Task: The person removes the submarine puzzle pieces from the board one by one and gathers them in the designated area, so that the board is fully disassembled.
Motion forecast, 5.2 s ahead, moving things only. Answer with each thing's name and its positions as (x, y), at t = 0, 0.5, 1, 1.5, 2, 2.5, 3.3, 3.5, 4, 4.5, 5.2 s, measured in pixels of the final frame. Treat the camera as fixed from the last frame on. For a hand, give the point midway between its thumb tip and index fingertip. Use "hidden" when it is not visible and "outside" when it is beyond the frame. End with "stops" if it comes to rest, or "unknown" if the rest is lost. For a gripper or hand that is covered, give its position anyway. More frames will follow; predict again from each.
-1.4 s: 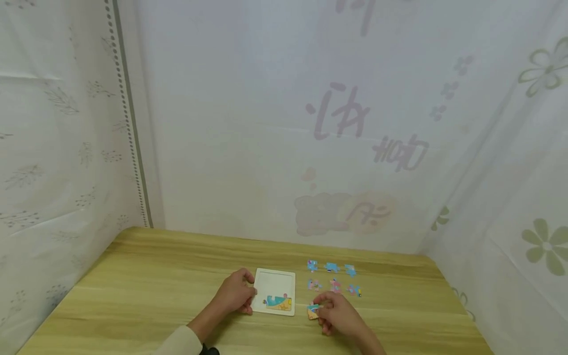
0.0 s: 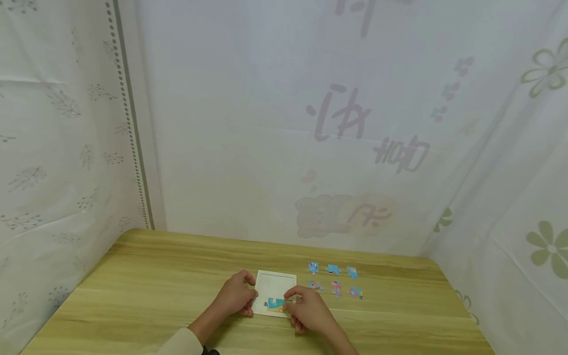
turquoise puzzle piece: (275, 305) (274, 304) (275, 303) (278, 298) (300, 298) (332, 305) (335, 309) (338, 312) stops
right hand: (276, 307) (267, 308) (269, 309) (272, 308) (295, 305) (329, 312) (332, 312) (334, 314) (339, 315) (300, 303) (279, 310)

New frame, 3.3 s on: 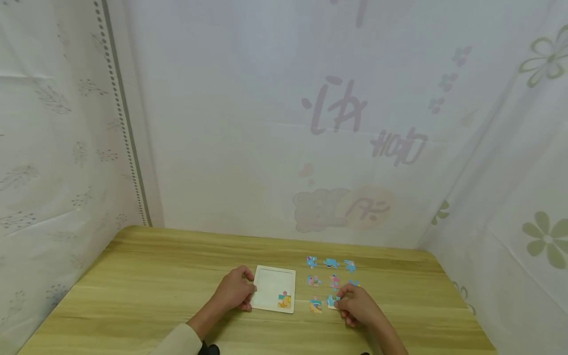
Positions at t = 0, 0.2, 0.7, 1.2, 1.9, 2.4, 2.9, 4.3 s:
yellow puzzle piece with pink and teal tabs: (285, 301) (285, 301) (285, 301) (285, 301) (284, 300) (284, 303) (291, 292) (357, 306)
right hand: (330, 305) (332, 307) (337, 308) (298, 297) (277, 304) (278, 310) (285, 300) (355, 305)

